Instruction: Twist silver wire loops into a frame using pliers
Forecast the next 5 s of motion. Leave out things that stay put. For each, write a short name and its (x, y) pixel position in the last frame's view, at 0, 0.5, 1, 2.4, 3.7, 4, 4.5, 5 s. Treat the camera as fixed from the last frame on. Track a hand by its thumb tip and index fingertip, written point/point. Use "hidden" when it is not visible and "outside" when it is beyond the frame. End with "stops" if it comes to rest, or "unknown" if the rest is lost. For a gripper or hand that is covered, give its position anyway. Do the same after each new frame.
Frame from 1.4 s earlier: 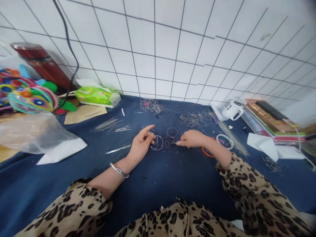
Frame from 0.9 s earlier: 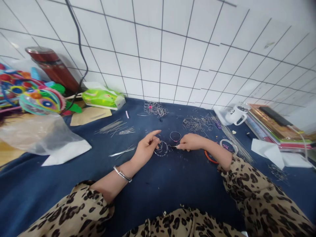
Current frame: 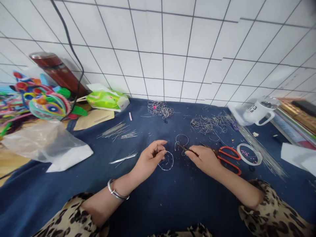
round silver wire frame with loops: (166, 161) (167, 164) (167, 165) (169, 164) (168, 166) (162, 153) (150, 155) (152, 152)
yellow-handled pliers: (188, 151) (189, 152) (187, 153) (186, 152) (191, 154) (187, 156) stops
small U-shaped silver wire piece: (177, 146) (178, 146) (176, 149) (176, 148) (175, 154) stops
left hand: (166, 151)/(167, 143) (169, 157)/(172, 151) (170, 157)/(174, 157) (169, 156)/(174, 155) (166, 157)/(167, 159) (159, 152)/(160, 155) (148, 146)/(150, 149) (147, 148)/(151, 151)
right hand: (188, 153)/(192, 157) (188, 154)/(191, 158) (186, 155)/(190, 158) (187, 155)/(192, 159) (192, 156)/(198, 158) (187, 158)/(194, 158) stops

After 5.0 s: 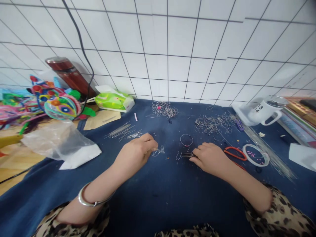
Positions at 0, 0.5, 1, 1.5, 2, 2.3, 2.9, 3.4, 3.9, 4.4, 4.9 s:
round silver wire frame with loops: (158, 151) (165, 167) (173, 172) (175, 162) (175, 162) (174, 168) (175, 168) (176, 169) (176, 169) (177, 169) (173, 167)
yellow-handled pliers: (190, 156) (194, 150) (183, 158) (187, 156) (188, 156) (185, 157) (186, 156) (184, 157) (186, 156) (186, 156) (189, 154)
left hand: (154, 147)/(157, 150) (162, 153)/(161, 158) (169, 162)/(170, 167) (171, 158)/(171, 161) (172, 161)/(169, 157) (172, 163)/(170, 161) (173, 161)/(174, 160) (175, 163)/(177, 157) (175, 163)/(178, 159) (175, 163)/(178, 159) (171, 159)/(172, 159)
right hand: (191, 158)/(198, 157) (190, 156)/(193, 157) (180, 167)/(181, 166) (182, 162)/(184, 164) (183, 162)/(184, 164) (181, 167)/(183, 168) (182, 164)/(183, 166) (181, 165)/(183, 168) (182, 165)/(183, 167) (182, 164)/(183, 166) (186, 157)/(186, 164)

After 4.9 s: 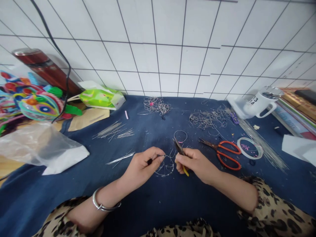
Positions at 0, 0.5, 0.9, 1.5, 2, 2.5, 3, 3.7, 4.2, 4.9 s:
round silver wire frame with loops: (165, 166) (154, 154) (151, 155) (149, 153) (152, 155) (158, 160) (162, 160) (160, 164) (157, 175) (159, 164)
yellow-handled pliers: (181, 152) (190, 169) (180, 151) (171, 147) (174, 150) (177, 143) (172, 144) (170, 147) (172, 155) (175, 147)
small U-shaped silver wire piece: (172, 153) (172, 153) (172, 153) (172, 153) (172, 154) (168, 144) (162, 145) (159, 148) (163, 157) hidden
left hand: (162, 157)/(164, 157) (151, 147)/(153, 146) (146, 147)/(150, 146) (145, 146)/(149, 145) (148, 148)/(151, 146) (155, 153)/(158, 150) (160, 153)/(160, 153) (160, 153)/(161, 156) (164, 162)/(162, 167) (160, 154)/(163, 155)
right hand: (177, 156)/(178, 163) (187, 166)/(188, 174) (186, 151)/(186, 150) (176, 143)/(175, 142) (179, 145)/(180, 145) (178, 146)/(180, 142) (171, 146)/(174, 143) (170, 149)/(174, 147) (171, 161)/(173, 159) (171, 150)/(176, 151)

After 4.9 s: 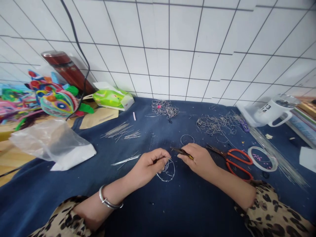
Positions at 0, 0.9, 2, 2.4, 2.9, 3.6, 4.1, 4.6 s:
round silver wire frame with loops: (166, 170) (166, 168) (166, 170) (167, 170) (165, 167) (163, 164) (163, 168) (163, 168)
left hand: (168, 159)/(170, 160) (167, 157)/(169, 158) (170, 160)/(170, 162) (170, 159)/(173, 160) (168, 156)/(169, 159) (164, 153)/(166, 157) (166, 156)/(167, 161) (166, 157)/(167, 161)
right hand: (179, 156)/(183, 157) (178, 157)/(181, 157) (178, 157)/(183, 162) (178, 157)/(183, 161) (178, 157)/(183, 161) (185, 152)/(186, 150) (183, 156)/(182, 154) (184, 154)/(183, 153)

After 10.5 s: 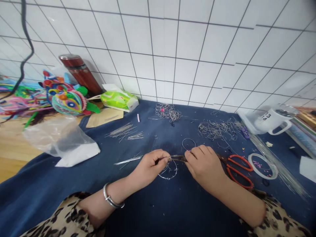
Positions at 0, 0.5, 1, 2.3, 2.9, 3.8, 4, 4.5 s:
round silver wire frame with loops: (168, 169) (167, 171) (166, 174) (162, 176) (158, 182) (163, 169) (161, 166) (163, 173)
yellow-handled pliers: (183, 159) (182, 159) (182, 161) (183, 164) (181, 167) (182, 160) (186, 157) (182, 162)
left hand: (168, 158)/(171, 164) (168, 161)/(170, 166) (168, 163)/(169, 168) (168, 165)/(168, 170) (167, 172)/(167, 177) (168, 159)/(168, 163) (166, 156)/(167, 161) (168, 163)/(169, 168)
right hand: (189, 159)/(186, 154) (191, 158)/(187, 154) (189, 158)/(186, 156) (181, 166)/(183, 164) (182, 166)/(183, 164) (183, 162)/(186, 162) (188, 156)/(188, 154) (182, 163)/(183, 160)

